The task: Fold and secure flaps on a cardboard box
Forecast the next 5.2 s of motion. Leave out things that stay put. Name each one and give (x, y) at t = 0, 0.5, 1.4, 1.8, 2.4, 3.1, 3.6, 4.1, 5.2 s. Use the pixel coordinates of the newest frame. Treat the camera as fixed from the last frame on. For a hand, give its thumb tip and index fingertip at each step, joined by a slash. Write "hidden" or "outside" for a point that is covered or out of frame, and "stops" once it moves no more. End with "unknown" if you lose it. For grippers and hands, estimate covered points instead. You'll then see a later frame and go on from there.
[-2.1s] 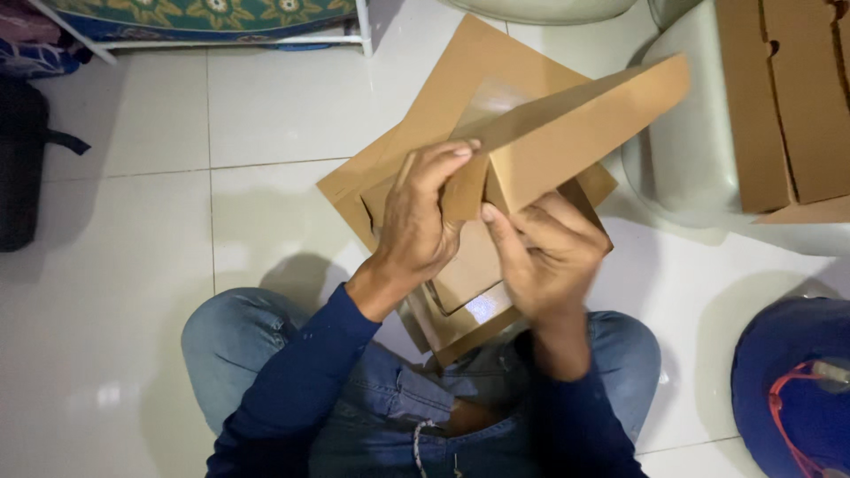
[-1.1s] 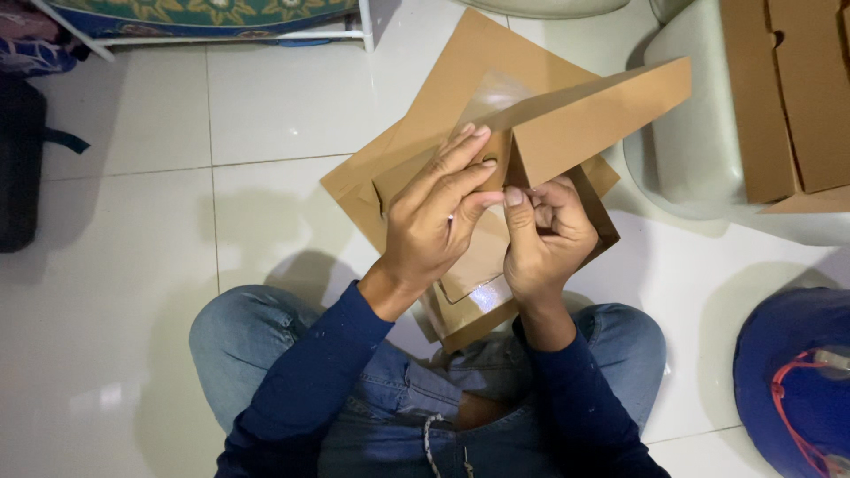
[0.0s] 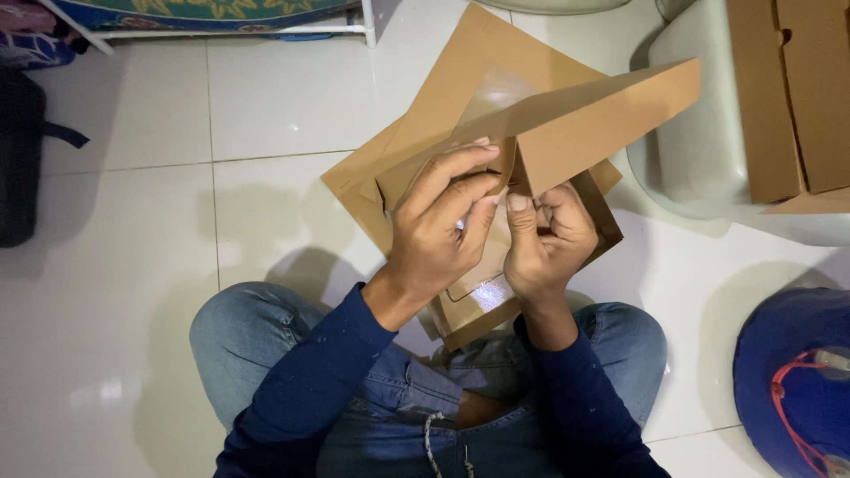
brown cardboard box with clear window: (527, 177) (527, 176) (534, 183) (535, 186) (540, 187) (546, 191) (538, 193) (540, 195) (513, 184)
left hand: (499, 188)/(500, 183) (491, 185)/(492, 179) (503, 199)/(508, 193) (509, 206)/(513, 197) (528, 218)/(526, 195) (537, 230)/(529, 197) (541, 231)/(526, 196) (546, 238)/(531, 195) (515, 203)/(503, 145)
right hand: (522, 197)/(524, 202) (525, 201)/(522, 196) (523, 193)/(529, 163) (528, 196)/(525, 179) (530, 193)/(543, 161) (534, 205)/(552, 161) (527, 209)/(541, 161) (528, 208)/(542, 160) (515, 200)/(514, 184)

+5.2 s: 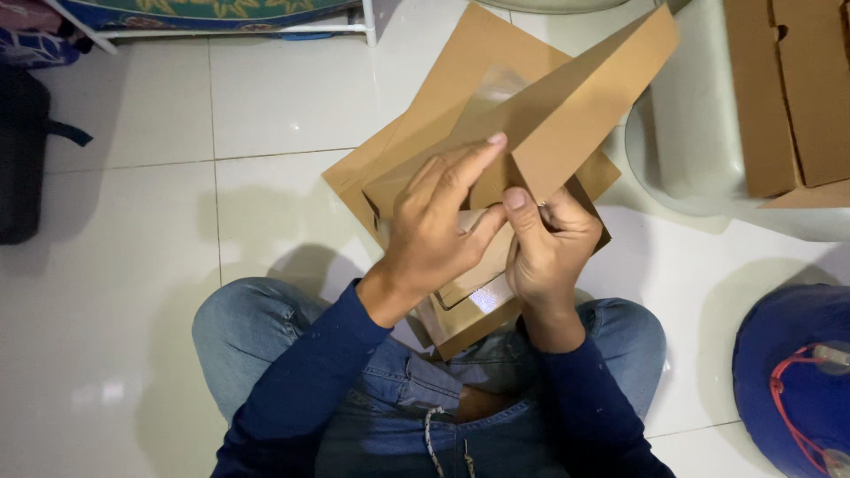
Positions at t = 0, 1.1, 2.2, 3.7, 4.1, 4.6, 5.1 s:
brown cardboard box with clear window: (511, 177) (509, 183) (505, 185) (519, 185) (517, 188) (447, 148) (448, 159)
left hand: (513, 196)/(500, 137) (502, 209)/(516, 139) (495, 205)/(506, 133) (522, 213)/(531, 164) (519, 212)/(526, 156) (366, 114)/(286, 33) (163, 119)/(120, 41)
right hand: (513, 193)/(512, 177) (505, 198)/(513, 170) (506, 203)/(511, 181) (519, 198)/(544, 177) (529, 204)/(549, 171) (615, 152)/(630, 142) (598, 157)/(596, 127)

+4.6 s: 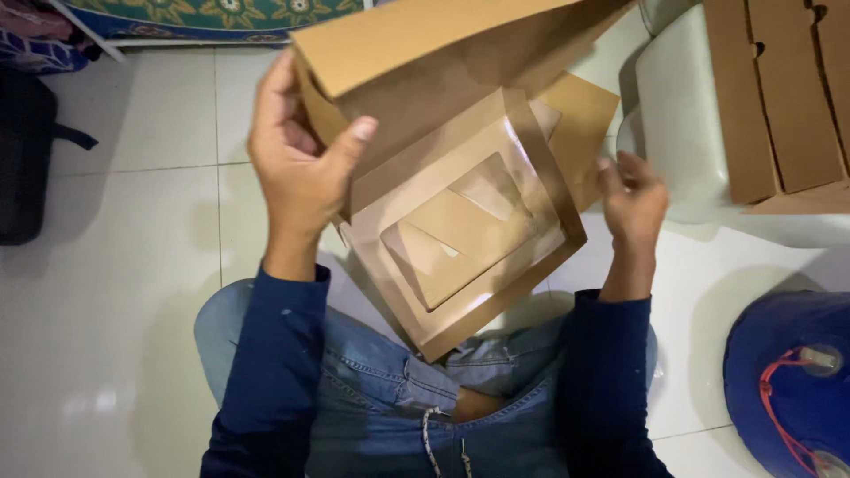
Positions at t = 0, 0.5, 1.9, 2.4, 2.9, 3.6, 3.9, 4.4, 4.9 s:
brown cardboard box with clear window: (445, 153) (445, 165) (462, 208) (449, 190) (501, 238) (473, 209) (483, 211) (477, 207) (480, 214)
left hand: (369, 120)/(296, 45) (180, 122)/(143, 49) (436, 145)/(471, 157) (406, 129)/(418, 166) (481, 183)/(506, 186) (498, 226)/(505, 178) (507, 236)/(521, 183) (503, 229)/(510, 184) (502, 233)/(509, 192)
right hand: (604, 161)/(619, 152) (588, 165)/(586, 137) (490, 344)/(538, 248) (565, 399)/(579, 306) (501, 212)/(511, 176) (508, 176)/(504, 164) (518, 184)/(516, 170) (534, 210)/(521, 192) (534, 214)/(530, 211)

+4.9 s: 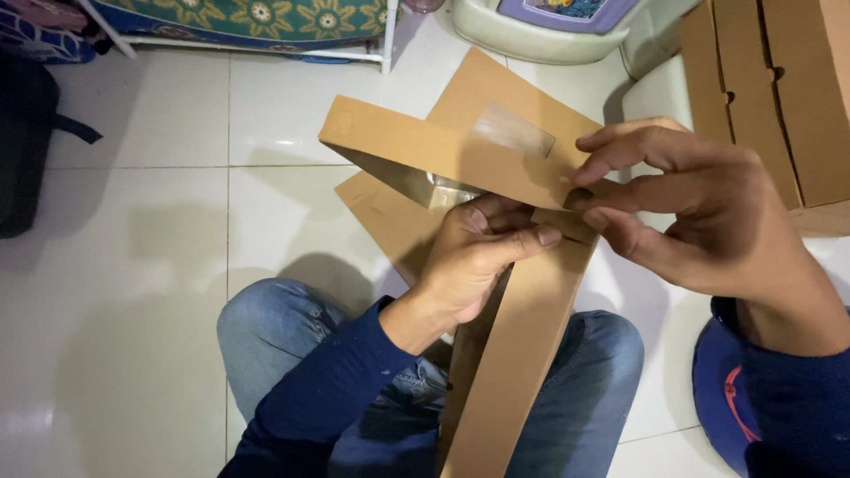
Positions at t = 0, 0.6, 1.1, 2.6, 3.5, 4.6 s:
brown cardboard box with clear window: (538, 219) (542, 221) (544, 222) (527, 257) (515, 242) (511, 245)
left hand: (553, 237)/(555, 203) (558, 244)/(562, 211) (557, 243)/(564, 210) (540, 231)/(555, 206) (523, 252)/(542, 233) (523, 258)/(546, 223)
right hand: (598, 219)/(590, 217) (592, 227)/(592, 216) (600, 236)/(591, 220) (571, 217)/(572, 220) (568, 251)/(567, 240) (574, 250)/(567, 240)

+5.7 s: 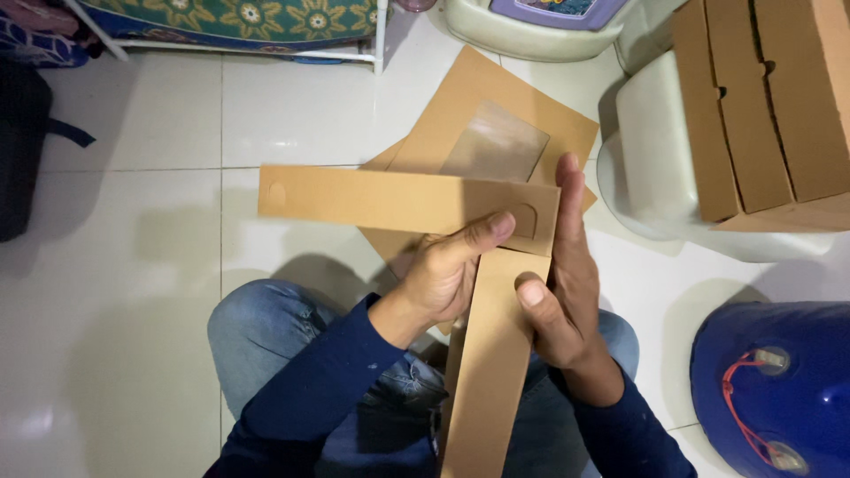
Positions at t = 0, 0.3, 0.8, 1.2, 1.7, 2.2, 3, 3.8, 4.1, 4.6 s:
brown cardboard box with clear window: (491, 259) (491, 260) (454, 219) (420, 207) (418, 206) (456, 235) (511, 180) (476, 209) (475, 217) (475, 232)
left hand: (506, 221)/(537, 198) (503, 220)/(531, 182) (424, 158)/(455, 151) (328, 109)/(378, 99) (276, 101)/(321, 72) (301, 121)/(321, 102) (377, 139)/(392, 134) (540, 218)/(517, 225) (533, 210)/(520, 217) (539, 226)/(543, 235)
right hand: (527, 281)/(581, 174) (513, 275)/(576, 176) (595, 208)/(585, 185) (560, 221)/(527, 230) (564, 233)/(540, 230) (775, 226)/(709, 209) (641, 189)/(668, 157) (478, 268)/(502, 215) (496, 294)/(521, 241) (559, 271)/(635, 241)

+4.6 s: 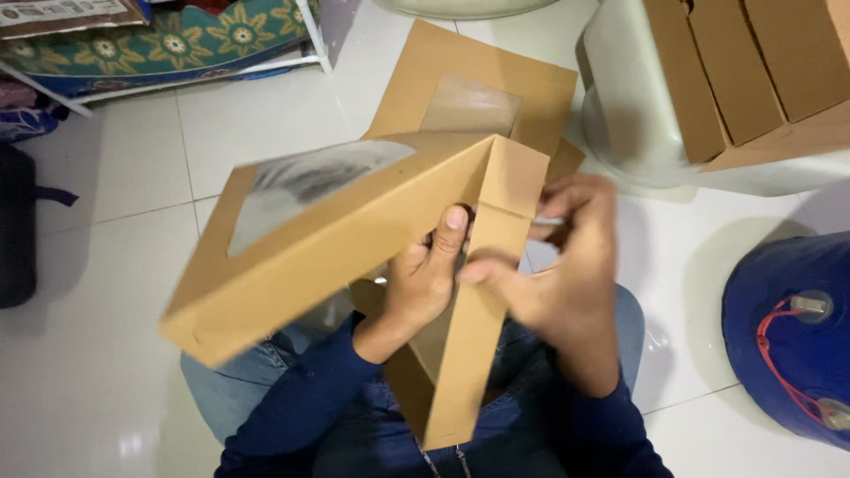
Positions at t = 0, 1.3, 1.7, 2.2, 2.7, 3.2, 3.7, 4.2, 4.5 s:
brown cardboard box with clear window: (392, 232) (435, 269) (460, 241) (435, 234) (418, 218) (415, 223) (419, 181) (437, 195) (425, 189)
left hand: (453, 215)/(476, 219) (496, 267)/(519, 268) (430, 219)/(464, 247) (476, 206)/(526, 232) (482, 198)/(504, 186) (495, 222)/(513, 178) (449, 176)/(499, 157) (487, 211)/(533, 185) (461, 204)/(518, 184)
right hand: (468, 266)/(555, 215) (586, 219)/(620, 204) (615, 264)/(593, 212) (539, 261)/(544, 204) (521, 256)/(544, 192) (502, 313)/(581, 219) (468, 242)/(522, 188) (510, 238)/(563, 208) (495, 240)/(539, 206)

